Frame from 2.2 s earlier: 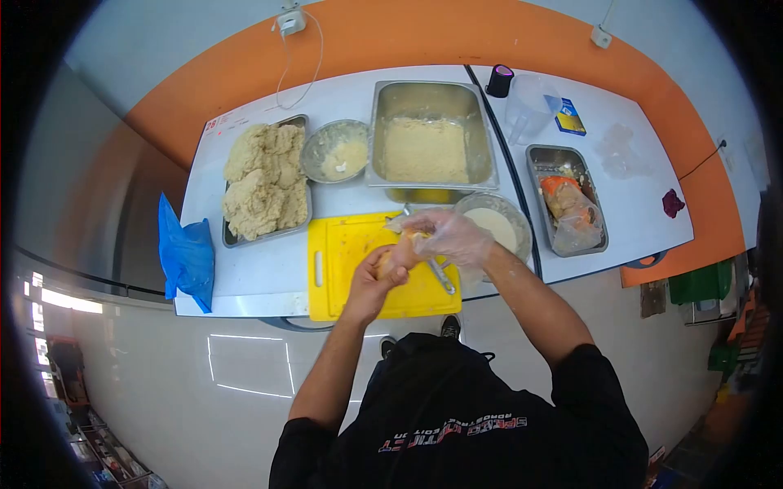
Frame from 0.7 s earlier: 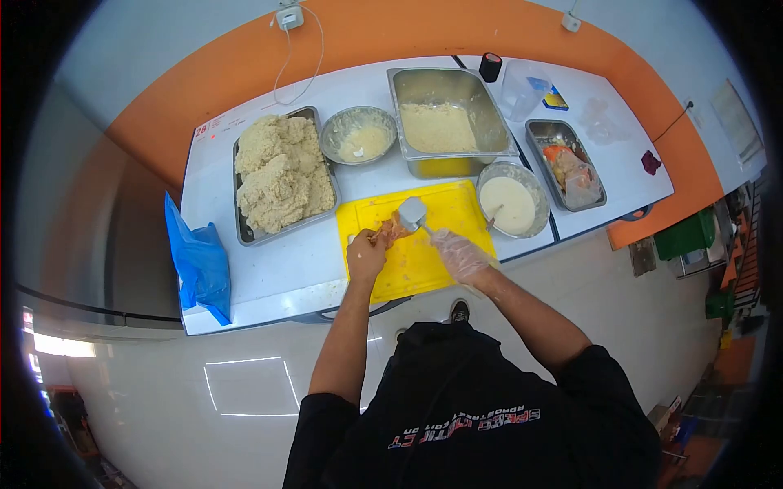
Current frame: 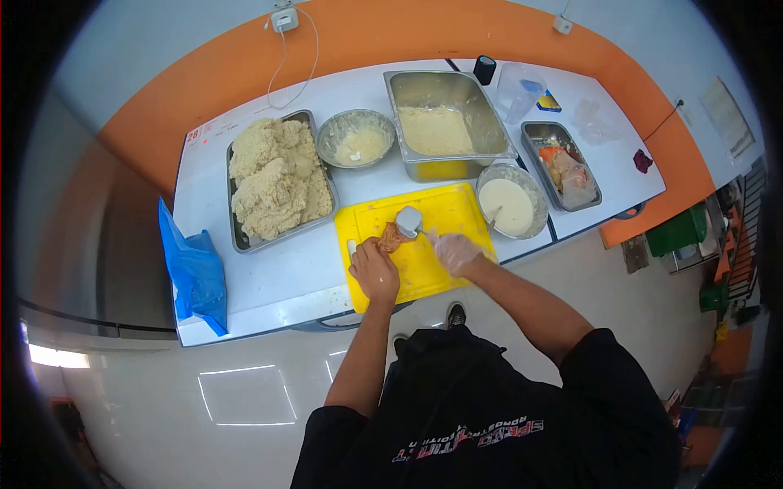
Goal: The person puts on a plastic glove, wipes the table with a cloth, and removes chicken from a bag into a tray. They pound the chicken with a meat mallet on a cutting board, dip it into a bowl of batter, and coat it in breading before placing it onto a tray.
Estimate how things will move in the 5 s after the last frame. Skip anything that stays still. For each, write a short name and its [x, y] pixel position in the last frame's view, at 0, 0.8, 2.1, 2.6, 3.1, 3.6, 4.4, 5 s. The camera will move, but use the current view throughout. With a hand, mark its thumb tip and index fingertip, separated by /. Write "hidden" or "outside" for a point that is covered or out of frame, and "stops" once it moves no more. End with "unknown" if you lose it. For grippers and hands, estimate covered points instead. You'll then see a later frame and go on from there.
raw chicken fillet: [390, 238] [401, 230] [409, 232] stops
metal meat mallet: [421, 230] [397, 249] [432, 220] [422, 212] [420, 226] [415, 254] [453, 221] [435, 233]
left hand: [383, 246]/[376, 237] [358, 256]/[345, 240] [415, 246]/[403, 235] [407, 248]/[392, 239] [382, 254]/[365, 239] [385, 258]/[361, 241] [388, 252]/[367, 237] [379, 251]/[362, 237]
right hand: [439, 242]/[435, 233] [413, 254]/[406, 238] [443, 228]/[438, 214] [440, 242]/[431, 217] [433, 254]/[424, 228] [430, 269]/[421, 246] [464, 245]/[458, 225] [447, 248]/[438, 227]

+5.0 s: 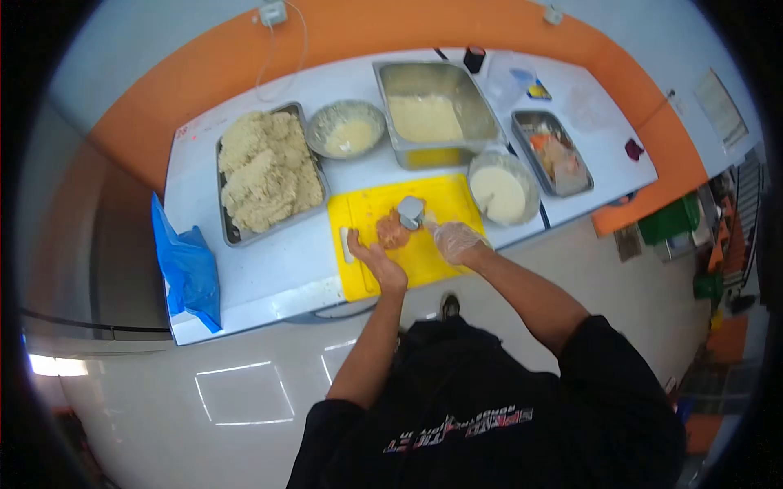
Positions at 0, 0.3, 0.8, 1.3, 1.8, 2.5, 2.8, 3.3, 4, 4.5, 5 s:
raw chicken fillet: [393, 229] [393, 229] [412, 223] [410, 227] [545, 149] [581, 151] [575, 158] [549, 158] [546, 172] [557, 169] [589, 159]
metal meat mallet: [426, 221] [407, 218] [444, 208] stops
left hand: [370, 240]/[353, 227] [363, 243]/[347, 230] [341, 324]/[315, 310] [325, 364]/[304, 357] [347, 345]/[325, 338] [384, 373]/[366, 371] [388, 380]/[371, 378] [375, 383]/[358, 380] [378, 389]/[359, 386] stops
right hand: [438, 236]/[429, 215] [423, 225]/[415, 203] [421, 223]/[422, 211] [400, 215]/[411, 208] [496, 151]/[495, 156] [529, 174]/[527, 173] [524, 162]/[524, 159] [513, 187]/[514, 187] [510, 168]/[511, 166] [523, 179]/[520, 178] [538, 166]/[540, 162]

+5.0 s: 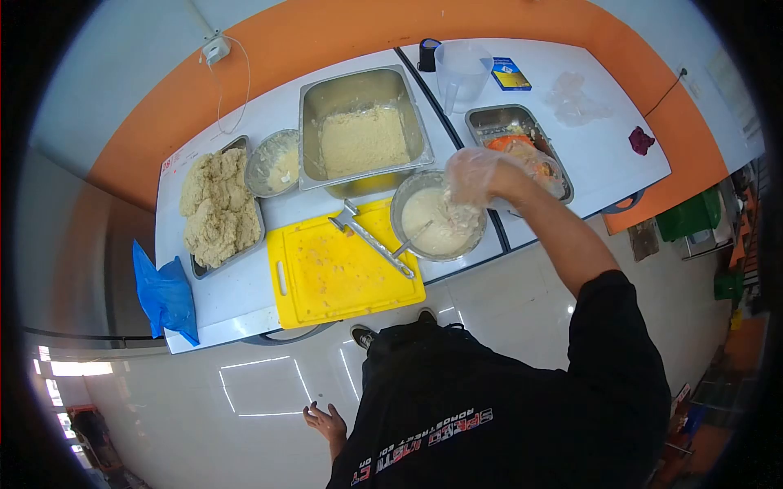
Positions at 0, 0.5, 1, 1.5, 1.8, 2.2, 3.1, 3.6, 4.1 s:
raw chicken fillet: [458, 213] [442, 196] [452, 220] [445, 208] [444, 218] [434, 207] [440, 209] stops
right hand: [460, 193]/[468, 186] [444, 168]/[450, 162] [458, 215]/[463, 209] [453, 202]/[456, 188] [451, 198]/[450, 187] [450, 219]/[450, 216] [458, 206]/[461, 200] [454, 223]/[455, 219] [457, 193]/[458, 187]

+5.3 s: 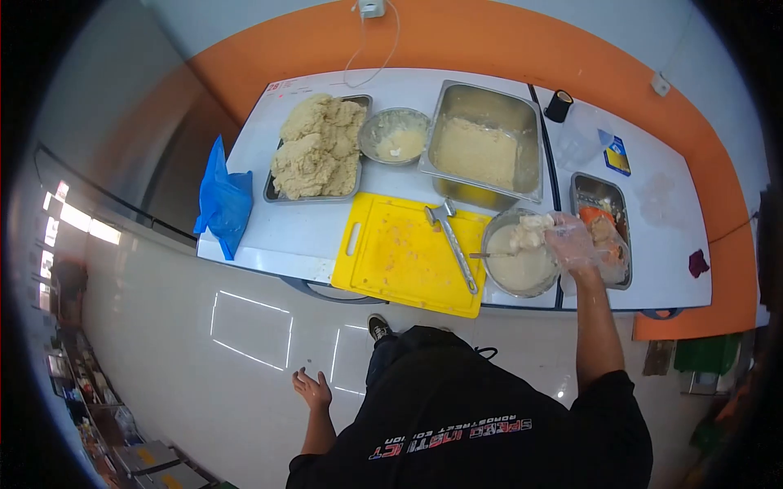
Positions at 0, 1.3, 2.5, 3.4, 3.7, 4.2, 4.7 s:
raw chicken fillet: [527, 235] [545, 245] [557, 229] [566, 220] [570, 218] [566, 229] [577, 221]
right hand: [546, 231]/[543, 221] [556, 249]/[556, 240] [565, 233]/[568, 220] [573, 222]/[578, 212] [577, 222]/[583, 211] [577, 225]/[582, 219] [589, 223]/[593, 208]

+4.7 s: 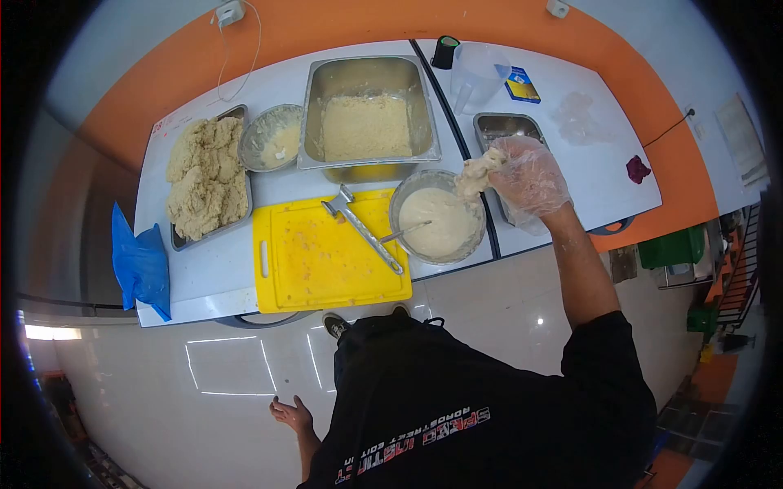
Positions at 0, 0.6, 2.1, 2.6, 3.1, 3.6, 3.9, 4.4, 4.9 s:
raw chicken fillet: [475, 176] [476, 202] [335, 97] [313, 105] stops
left hand: [295, 397]/[273, 395] [297, 398]/[275, 397] [274, 398]/[252, 400] [242, 236]/[219, 216] [376, 109]/[373, 99] [303, 168]/[294, 153] [314, 155]/[296, 132] [313, 159]/[291, 137] [221, 261]/[206, 255]
right hand: [497, 168]/[499, 151] [495, 198]/[492, 179] [372, 93]/[374, 101] [397, 65]/[379, 78] [380, 66]/[372, 80] [392, 104]/[399, 104] [388, 156]/[391, 154] [336, 143]/[342, 146] [356, 129]/[369, 130]

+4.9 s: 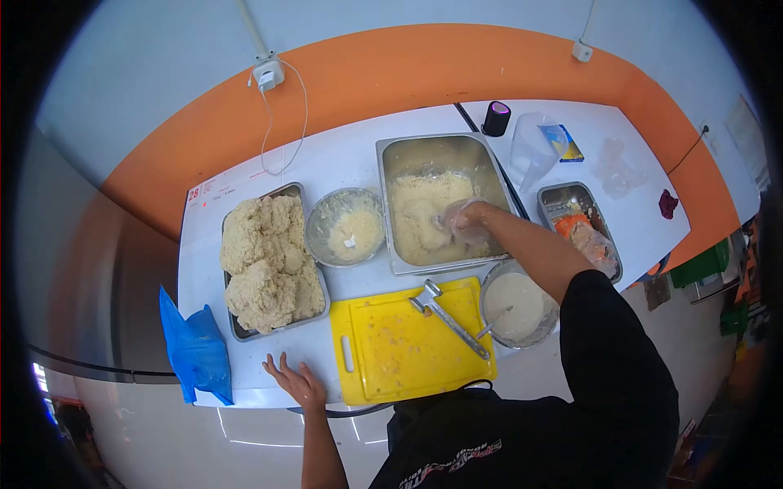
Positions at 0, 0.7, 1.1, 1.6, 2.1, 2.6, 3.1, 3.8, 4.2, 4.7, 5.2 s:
raw chicken fillet: [426, 224] [426, 224] hidden hidden hidden hidden hidden hidden hidden [410, 218] hidden
right hand: [433, 217]/[442, 215] [416, 209]/[415, 193] [434, 229]/[429, 207] [419, 263]/[415, 247] [454, 235]/[461, 226] [432, 222]/[432, 205] [420, 215]/[423, 197] [436, 183]/[442, 181] [442, 194]/[449, 194] [442, 209]/[435, 190] [417, 268]/[422, 262]

